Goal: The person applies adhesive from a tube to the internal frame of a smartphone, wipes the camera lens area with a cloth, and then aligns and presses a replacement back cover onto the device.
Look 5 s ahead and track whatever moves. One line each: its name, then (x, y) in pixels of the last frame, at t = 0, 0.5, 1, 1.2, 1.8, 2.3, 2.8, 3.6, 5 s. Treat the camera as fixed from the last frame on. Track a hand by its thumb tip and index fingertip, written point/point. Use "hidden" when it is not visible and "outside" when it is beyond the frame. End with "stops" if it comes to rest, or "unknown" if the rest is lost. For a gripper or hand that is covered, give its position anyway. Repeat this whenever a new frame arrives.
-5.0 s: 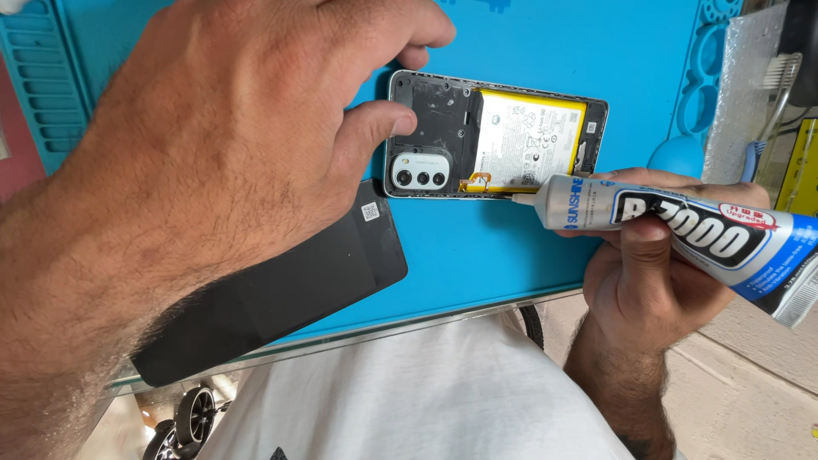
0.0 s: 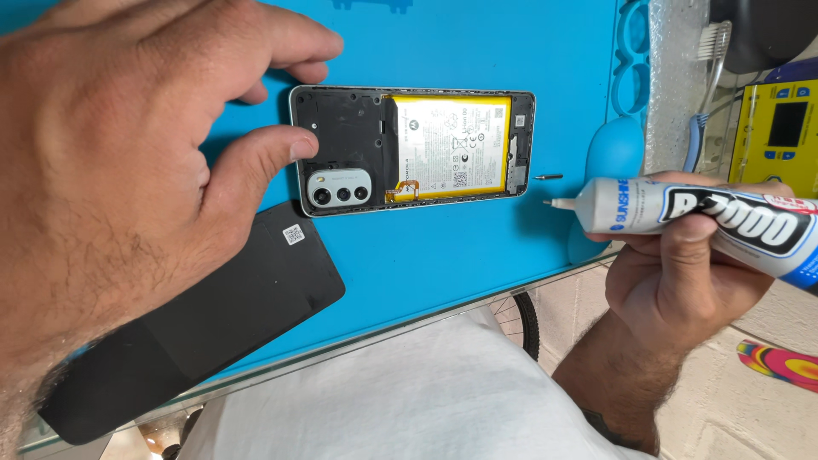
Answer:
opened smartphone with exposed battery: (413, 148) (413, 148) (453, 158) (437, 180) (441, 162) stops
B-7000 adhesive tube: (709, 222) (733, 220) (720, 211) (713, 209) (813, 79) outside outside outside outside
right hand: (697, 223)/(757, 185) (737, 234)/(731, 195) (723, 224)/(694, 185) (717, 224)/(691, 183) outside/(749, 58) outside outside outside outside

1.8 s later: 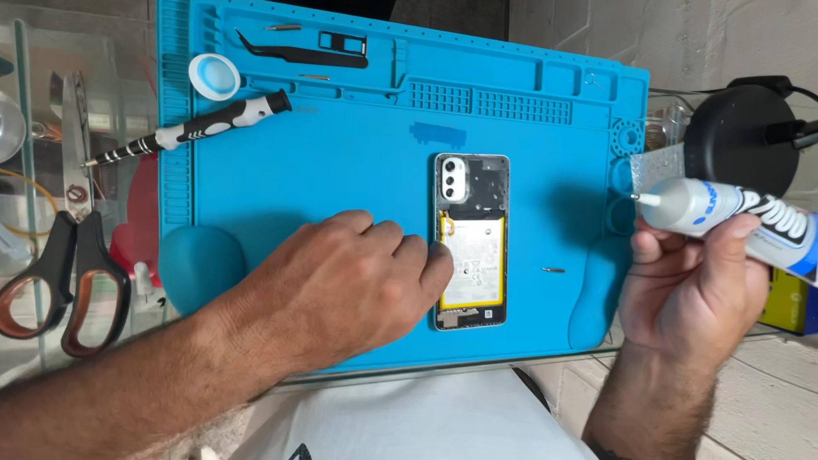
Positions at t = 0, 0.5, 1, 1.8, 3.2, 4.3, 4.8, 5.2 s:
B-7000 adhesive tube: (748, 220) (604, 106) (585, 125) (576, 125) (584, 123) (596, 122) (605, 121) (618, 128)
left hand: (429, 300)/(423, 271) (404, 253)/(427, 209) (411, 264)/(430, 209) (410, 264)/(431, 207) (404, 268)/(431, 207) (401, 274)/(427, 210) (399, 275)/(423, 213) (399, 284)/(423, 215)
right hand: (752, 229)/(706, 200) (591, 124)/(596, 99) (576, 141)/(604, 102) (552, 137)/(583, 107) (559, 137)/(597, 97) (572, 132)/(591, 105) (581, 127)/(615, 111) (593, 139)/(641, 97)

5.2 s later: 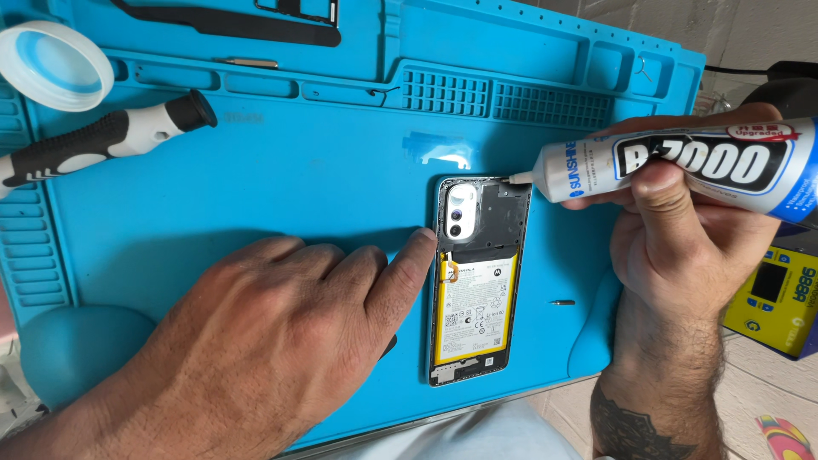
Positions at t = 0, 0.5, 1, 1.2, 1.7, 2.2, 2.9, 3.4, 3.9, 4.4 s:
B-7000 adhesive tube: (684, 162) (691, 162) (702, 163) (704, 165) (705, 166) (704, 173) (766, 124) (677, 58) (716, 79) (777, 113)
black phone back cover: hidden (387, 345) (387, 345) (387, 345) (387, 345) (387, 345) (387, 345) (387, 345) (387, 345) (255, 323)
left hand: (387, 339)/(418, 254) (388, 330)/(415, 252) (385, 333)/(415, 253) (386, 330)/(413, 252) (384, 335)/(415, 255) (383, 335)/(415, 253) (390, 277)/(379, 273) (174, 441)/(136, 431) outside (282, 407)/(87, 395)
right hand: (650, 174)/(721, 123) (664, 174)/(720, 139) (675, 174)/(730, 140) (681, 175)/(722, 147) (696, 178)/(718, 149) (687, 181)/(748, 133) (813, 140)/(761, 96) (717, 113)/(677, 69) unknown

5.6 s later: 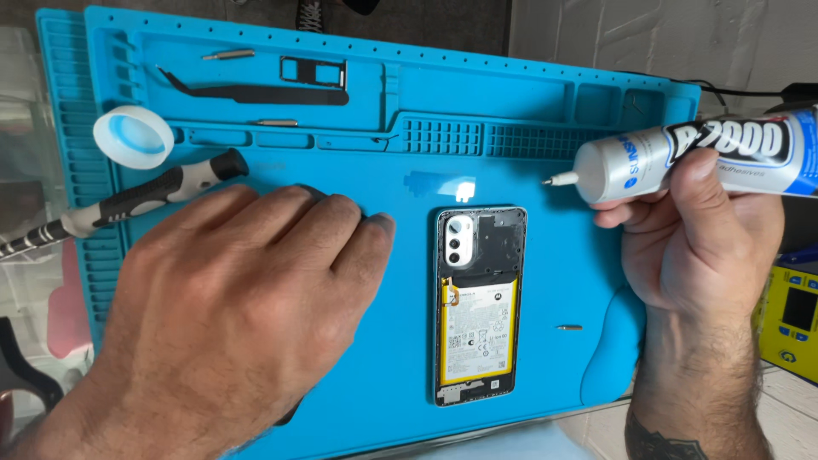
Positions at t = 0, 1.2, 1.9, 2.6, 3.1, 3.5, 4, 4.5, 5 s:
B-7000 adhesive tube: (709, 151) (648, 191) (635, 178) (623, 181) (632, 187) (624, 186) (632, 193) (640, 204) (643, 205)
black phone back cover: (289, 414) (306, 192) stops
left hand: (353, 235)/(367, 240) (346, 222)/(354, 261) (349, 231)/(358, 259) (345, 229)/(353, 265) (351, 226)/(354, 256) (344, 228)/(354, 262) (343, 227)/(348, 269) (353, 229)/(358, 251) (347, 227)/(358, 252)
right hand: (707, 165)/(697, 136) (612, 208)/(640, 158) (600, 200)/(636, 152) (587, 203)/(620, 153) (595, 208)/(631, 160) (595, 209)/(632, 161) (600, 215)/(634, 164) (606, 226)/(643, 168) (608, 224)/(642, 172)

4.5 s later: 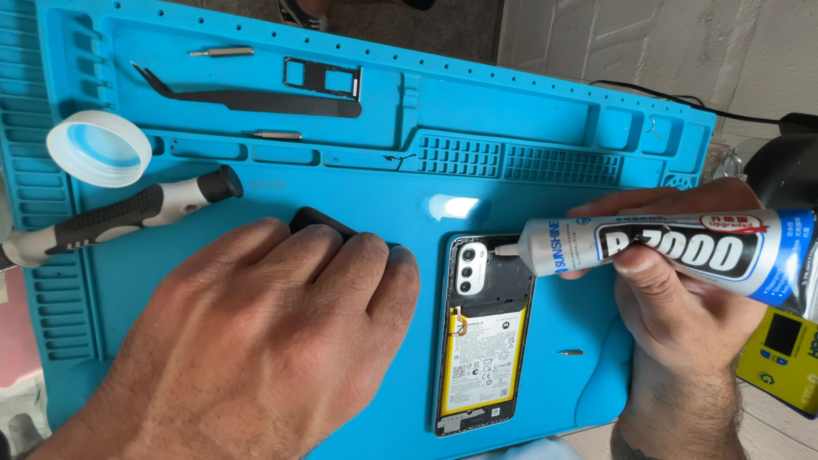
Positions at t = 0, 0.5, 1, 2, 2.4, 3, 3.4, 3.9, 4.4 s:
B-7000 adhesive tube: (670, 247) (673, 248) (669, 246) (668, 257) (660, 268) (654, 282) (648, 288) (639, 308) (758, 192)
left hand: (373, 264)/(376, 287) (367, 262)/(376, 289) (371, 264)/(376, 288) (373, 264)/(374, 292) (379, 266)/(366, 302) (351, 266)/(359, 313) (352, 262)/(355, 320) (362, 263)/(357, 322) (402, 281)/(441, 276)
right hand: (633, 266)/(673, 208) (637, 266)/(673, 212) (637, 263)/(670, 209) (628, 268)/(657, 231) (620, 278)/(659, 240) (607, 296)/(630, 252) (606, 301)/(622, 258) (592, 319)/(616, 264) (802, 210)/(724, 181)

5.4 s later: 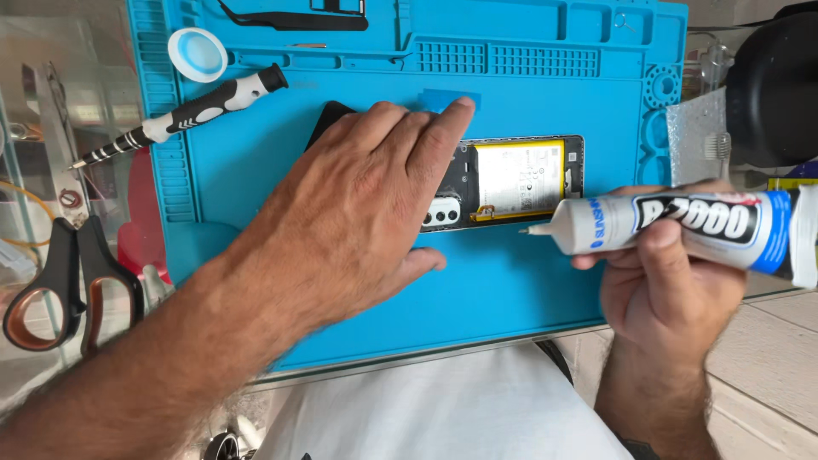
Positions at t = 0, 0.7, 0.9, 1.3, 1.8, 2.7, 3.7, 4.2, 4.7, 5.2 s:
opened smartphone with exposed battery: (492, 183) (469, 172) stops
B-7000 adhesive tube: (684, 224) (575, 254) (579, 253) (573, 252) (574, 250) (584, 249) (585, 243) (590, 247) (596, 242) (602, 241)
left hand: (439, 273)/(466, 116) (408, 194)/(456, 113) (409, 190)/(457, 114) (414, 193)/(453, 116) (409, 190)/(454, 118) (411, 191)/(453, 118) (412, 191)/(453, 117) (406, 192)/(451, 117) (408, 194)/(454, 116) (400, 198)/(455, 117)
right hand: (664, 232)/(668, 213) (539, 261)/(573, 237) (538, 259)/(573, 237) (536, 257)/(569, 234) (541, 255)/(573, 232) (551, 254)/(585, 231) (552, 250)/(582, 225) (557, 250)/(585, 229) (563, 247)/(590, 231) (570, 245)/(596, 226)

